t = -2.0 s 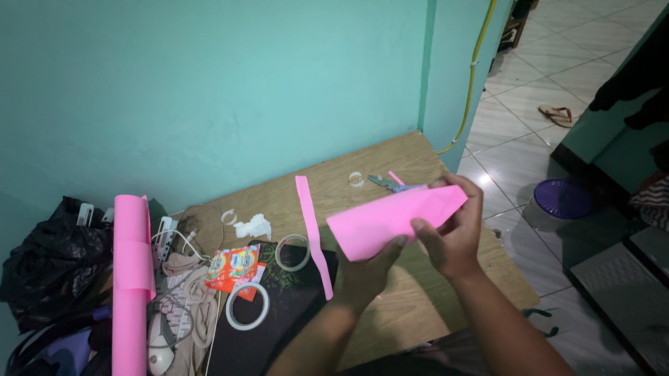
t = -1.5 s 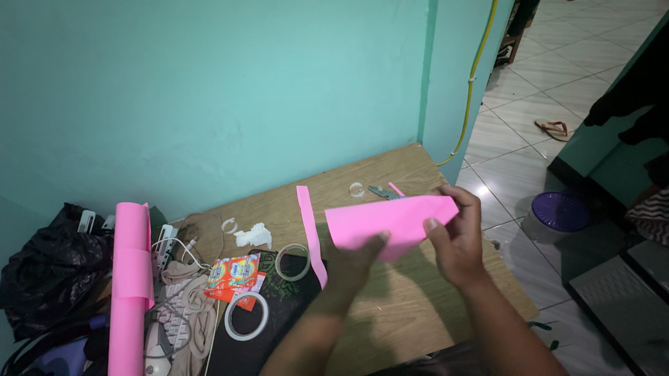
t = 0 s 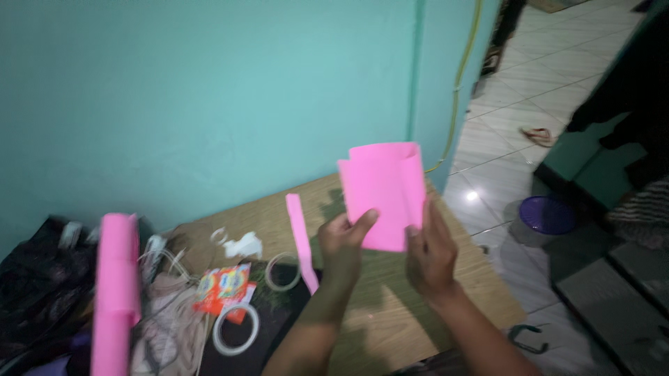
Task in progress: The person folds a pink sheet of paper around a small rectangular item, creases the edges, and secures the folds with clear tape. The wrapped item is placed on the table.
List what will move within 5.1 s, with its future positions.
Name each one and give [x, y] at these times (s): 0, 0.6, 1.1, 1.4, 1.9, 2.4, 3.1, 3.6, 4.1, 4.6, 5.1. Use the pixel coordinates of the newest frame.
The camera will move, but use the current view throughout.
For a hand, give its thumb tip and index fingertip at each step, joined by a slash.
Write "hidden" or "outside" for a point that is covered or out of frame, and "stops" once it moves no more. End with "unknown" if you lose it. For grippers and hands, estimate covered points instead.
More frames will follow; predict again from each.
pink paper-wrapped earphones box: [384, 196] [374, 207] [523, 158] [564, 162] [391, 138] [339, 166] [383, 189] [391, 202] [394, 182] [416, 170] [429, 175]
left hand: [374, 214]/[375, 216] [366, 226]/[368, 214] [506, 176]/[500, 171] [540, 180]/[535, 179] [365, 188]/[328, 153] [316, 191]/[315, 183] [343, 217]/[336, 193] [349, 225]/[341, 206] [377, 211]/[376, 202] [380, 230]/[363, 223] [382, 230]/[379, 214]
right hand: [408, 221]/[412, 194] [405, 246]/[416, 207] [543, 198]/[578, 164] [578, 201]/[621, 169] [397, 173]/[403, 150] [390, 182]/[419, 139] [411, 196]/[415, 179] [407, 204]/[412, 191] [407, 191]/[393, 165] [433, 179]/[412, 163] [444, 188]/[424, 162]

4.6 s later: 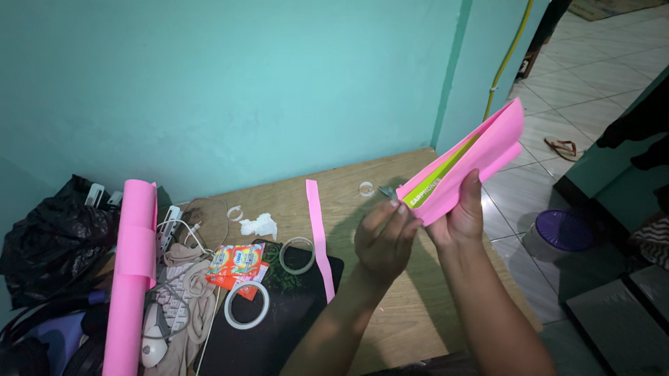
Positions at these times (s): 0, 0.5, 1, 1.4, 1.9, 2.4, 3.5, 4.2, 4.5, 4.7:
pink paper-wrapped earphones box: [463, 164] [479, 170] [482, 165] [490, 165] [497, 163] [499, 173] [406, 182] [410, 202] stops
left hand: [419, 220]/[404, 211] [425, 219]/[423, 203] [438, 214]/[432, 205] [451, 212]/[444, 205] [428, 197]/[430, 191] [414, 190]/[443, 175] [345, 196]/[351, 186] [366, 206]/[370, 203] [364, 201]/[370, 201] [361, 198]/[367, 201]
right hand: [479, 175]/[455, 157] [491, 185]/[469, 158] [490, 177]/[468, 160] [498, 174]/[476, 157] [503, 179]/[491, 148] [498, 190]/[496, 157] [441, 203]/[461, 207] [418, 220]/[415, 208] [423, 220]/[426, 218] [436, 207]/[460, 187]

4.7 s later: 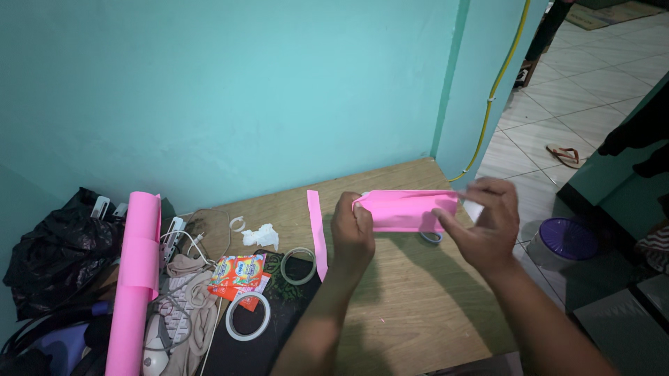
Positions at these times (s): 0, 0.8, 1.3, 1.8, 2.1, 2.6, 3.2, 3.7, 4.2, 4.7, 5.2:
pink paper-wrapped earphones box: [406, 211] [396, 235] [399, 232] [391, 236] [390, 235] [389, 229] [384, 224] [385, 223] [380, 222] [366, 204] [387, 220]
left hand: [358, 203]/[364, 206] [355, 223]/[360, 221] [375, 224]/[374, 220] [366, 220]/[371, 216] [364, 223]/[372, 222] [360, 220]/[367, 224] [374, 221]/[373, 208] [378, 221]/[380, 212] [359, 223]/[360, 215] [328, 223]/[323, 224] [379, 246]/[369, 213]
right hand: [432, 211]/[455, 191] [426, 219]/[421, 214] [402, 230]/[401, 214] [393, 244]/[391, 227] [393, 237]/[391, 225] [391, 233]/[393, 224] [395, 219]/[395, 206] [399, 221]/[385, 203] [414, 214]/[405, 203] [434, 226]/[434, 205] [408, 248]/[422, 215]

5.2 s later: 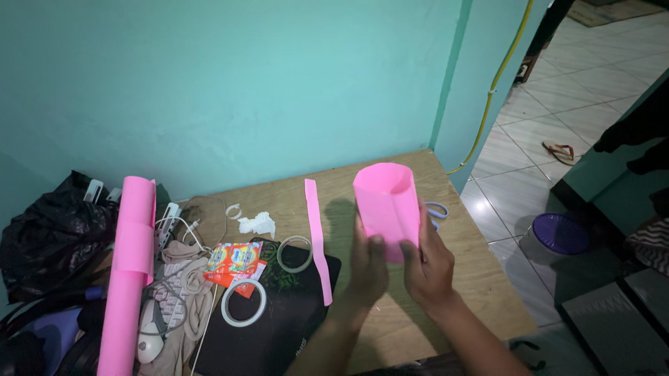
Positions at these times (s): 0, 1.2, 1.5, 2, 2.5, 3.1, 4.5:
pink paper-wrapped earphones box: [389, 211] [400, 223] [387, 213] [391, 227] [401, 235] [401, 248] [393, 244]
left hand: [380, 237]/[370, 203] [389, 209]/[392, 204] [368, 196]/[378, 190] [373, 214]/[369, 193] [382, 244]/[378, 219] [387, 253]/[383, 234] [381, 240]/[375, 229]
right hand: [408, 239]/[425, 207] [413, 218]/[408, 212] [441, 203]/[427, 188] [417, 219]/[432, 178] [406, 257]/[410, 225] [416, 251]/[418, 231] [400, 244]/[408, 226]

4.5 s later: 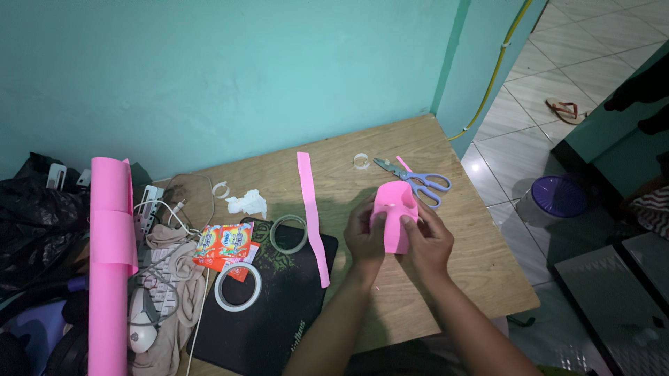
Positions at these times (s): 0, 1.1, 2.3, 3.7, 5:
pink paper-wrapped earphones box: [396, 216] [398, 230] stops
left hand: [383, 211]/[376, 200] [390, 232]/[390, 224] [391, 235]/[393, 225] [396, 223]/[391, 216] [388, 228]/[393, 218]
right hand: [404, 216]/[412, 196] [409, 233]/[409, 226] [414, 237]/[415, 220] [413, 224]/[417, 220] [417, 231]/[411, 215]

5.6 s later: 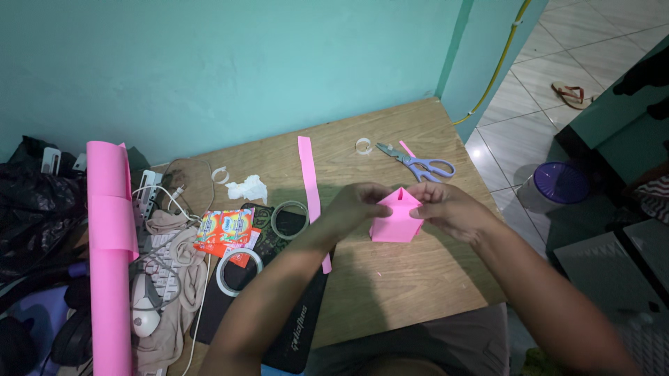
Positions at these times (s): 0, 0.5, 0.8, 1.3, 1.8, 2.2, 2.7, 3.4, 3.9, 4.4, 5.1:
pink paper-wrapped earphones box: [396, 217] [398, 225] [398, 226] [399, 228] [397, 229] [400, 228] [396, 224] [384, 228] [388, 228] [386, 227] [391, 223]
purple-handled scissors: [414, 163] [414, 163] [414, 163] [414, 163] [414, 163] [414, 163] [414, 163] [400, 158] [402, 161] [401, 157] [406, 155]
small piece of clear tape: hidden hidden hidden hidden hidden hidden hidden hidden hidden [395, 146] [402, 194]
left hand: [390, 214]/[393, 198] [390, 211]/[394, 206] [391, 212]/[395, 206] [396, 228]/[398, 206] [385, 227]/[396, 217] [390, 236]/[397, 222] [395, 214]/[391, 207] [375, 206]/[379, 205] [383, 203]/[386, 203] [379, 203]/[382, 205] [380, 201]/[378, 193]
right hand: [412, 216]/[401, 200] [410, 211]/[406, 205] [410, 214]/[406, 208] [416, 213]/[411, 206] [413, 226]/[405, 214] [406, 227]/[404, 214] [403, 210]/[405, 200] [406, 158]/[407, 154] [396, 121]/[391, 113] [400, 147]/[402, 143] [408, 194]/[407, 191]

